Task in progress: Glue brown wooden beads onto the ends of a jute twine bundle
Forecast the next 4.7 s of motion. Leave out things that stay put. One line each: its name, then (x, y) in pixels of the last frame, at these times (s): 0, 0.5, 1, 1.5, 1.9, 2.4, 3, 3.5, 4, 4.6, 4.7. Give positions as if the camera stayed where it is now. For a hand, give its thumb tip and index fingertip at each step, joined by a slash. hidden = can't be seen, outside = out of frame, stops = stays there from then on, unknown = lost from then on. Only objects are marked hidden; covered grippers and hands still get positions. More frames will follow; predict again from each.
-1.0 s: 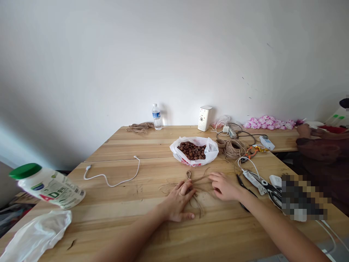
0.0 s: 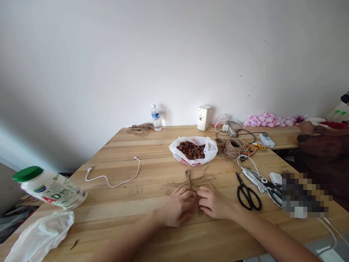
glue tube: (255, 180) (255, 180) (255, 180) (255, 180) (255, 180) (255, 180) (255, 180) (255, 180) (255, 180) (248, 173) (248, 174)
dark brown hollow wooden bead: hidden hidden hidden (196, 156) (196, 168) hidden hidden hidden hidden (221, 176) (221, 176)
brown bead cap with pale inside: hidden hidden hidden hidden hidden hidden hidden hidden (194, 205) (193, 194) (193, 195)
left hand: (192, 218)/(196, 207) (189, 232)/(193, 224) (190, 223)/(195, 193) (178, 193)/(177, 203) (180, 186)/(184, 179) (194, 206)/(196, 210) (197, 212)/(200, 218) (198, 214)/(201, 219) (196, 208)/(198, 204) (193, 198)/(196, 189) (193, 201)/(196, 190)

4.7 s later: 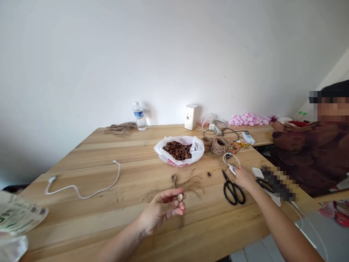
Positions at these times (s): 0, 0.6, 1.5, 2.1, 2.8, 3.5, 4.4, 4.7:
glue tube: (233, 170) (239, 166) (204, 168) (174, 178) (189, 164) (195, 171) (193, 177) (193, 177)
dark brown hollow wooden bead: (209, 174) (209, 174) (186, 178) (169, 181) (173, 182) (183, 195) (186, 198) (186, 198)
brown bead cap with pale inside: (180, 197) (180, 197) (206, 200) stops
left hand: (180, 204)/(183, 191) (179, 201)/(182, 190) (204, 200)/(204, 190) (168, 180)/(171, 174) (171, 185)/(174, 178) (180, 200)/(183, 190) (183, 202)/(185, 195) (184, 203)/(186, 195)
right hand: (236, 176)/(234, 172) (234, 165)/(233, 160) (200, 173)/(200, 168) (171, 184)/(171, 173) (195, 174)/(185, 155) (193, 165)/(193, 166) (197, 158)/(197, 173) (196, 158)/(197, 173)

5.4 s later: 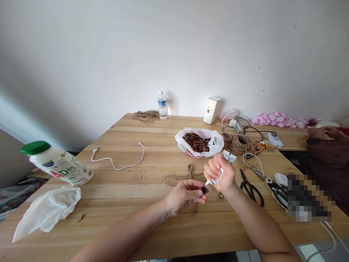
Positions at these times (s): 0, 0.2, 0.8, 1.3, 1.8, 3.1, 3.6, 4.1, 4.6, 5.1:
right hand: (221, 154)/(220, 169) (221, 154)/(221, 169) (228, 157)/(220, 171) (224, 155)/(220, 169) (222, 156)/(219, 170) (222, 157)/(220, 170) (222, 157)/(220, 171) (222, 159)/(221, 173) stops

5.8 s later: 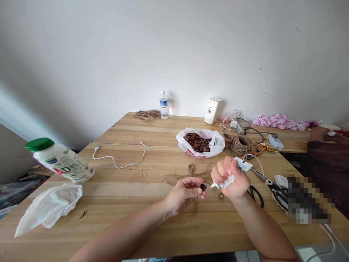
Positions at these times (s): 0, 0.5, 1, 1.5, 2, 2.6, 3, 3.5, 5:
glue tube: (231, 176) (226, 177) (226, 177) (225, 179) stops
dark brown hollow wooden bead: (203, 187) (204, 188) (203, 189) (203, 188) (203, 188) (203, 188) (203, 187) (205, 191) (206, 194)
left hand: (203, 192)/(203, 181) (204, 194)/(204, 185) (204, 195)/(205, 184) (204, 194)/(204, 185) (204, 194)/(204, 186) (203, 192)/(204, 186) (203, 192)/(204, 186) (205, 195)/(205, 190) (207, 199)/(206, 192)
right hand: (232, 161)/(230, 175) (228, 164)/(225, 176) (227, 164)/(224, 177) (225, 166)/(223, 179) (225, 166)/(223, 179) (225, 167)/(223, 180) (223, 167)/(222, 180) stops

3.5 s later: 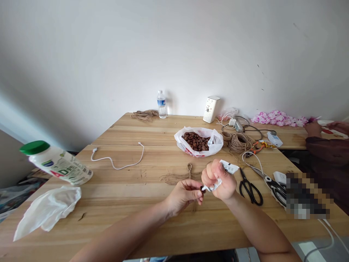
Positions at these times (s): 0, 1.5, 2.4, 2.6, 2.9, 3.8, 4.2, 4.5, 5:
glue tube: (220, 178) (221, 178) (223, 182) (223, 182) (225, 182) (224, 182) (232, 180) (246, 158) (225, 167)
dark brown hollow wooden bead: (203, 190) (204, 193) (202, 190) (201, 190) (201, 191) (201, 191) (201, 195) (197, 186) (151, 160)
left hand: (203, 194)/(203, 189) (205, 198)/(204, 191) (203, 196)/(203, 190) (202, 195)/(203, 189) (201, 196)/(202, 189) (201, 196)/(202, 189) (200, 200)/(202, 191) (195, 190)/(196, 182) (150, 163)/(150, 159)
right hand: (220, 164)/(218, 178) (218, 165)/(218, 178) (220, 168)/(218, 181) (221, 167)/(220, 181) (222, 168)/(221, 182) (221, 169)/(220, 183) (232, 164)/(228, 180) (253, 153)/(238, 154) (222, 171)/(221, 164)

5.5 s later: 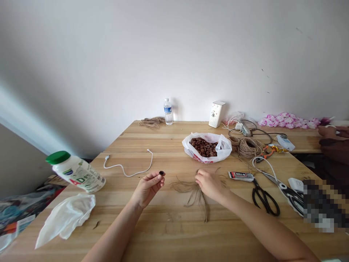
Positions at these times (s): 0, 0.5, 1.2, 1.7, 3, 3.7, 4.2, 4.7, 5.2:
jute twine bundle with loop: (196, 188) (196, 185) (195, 186) (199, 179) (203, 182) (203, 182) (204, 179) (204, 181) (203, 178)
dark brown hollow wooden bead: (162, 173) (165, 176) (170, 179) (189, 173) (194, 170) (176, 189) (176, 192) (178, 196) (178, 196)
left hand: (162, 177)/(162, 173) (164, 178)/(165, 175) (169, 183)/(170, 180) (189, 176)/(187, 174) (195, 171)/(193, 169) (175, 192)/(176, 188) (174, 194)/(176, 190) (175, 199)/(178, 193) (175, 199)/(178, 191)
right hand: (198, 182)/(199, 185) (199, 183)/(196, 180) (196, 181)/(192, 184) (195, 200)/(192, 196) (196, 229)/(192, 228) (232, 194)/(228, 192) (191, 197)/(191, 198) (185, 200)/(185, 201) (190, 187)/(188, 189)

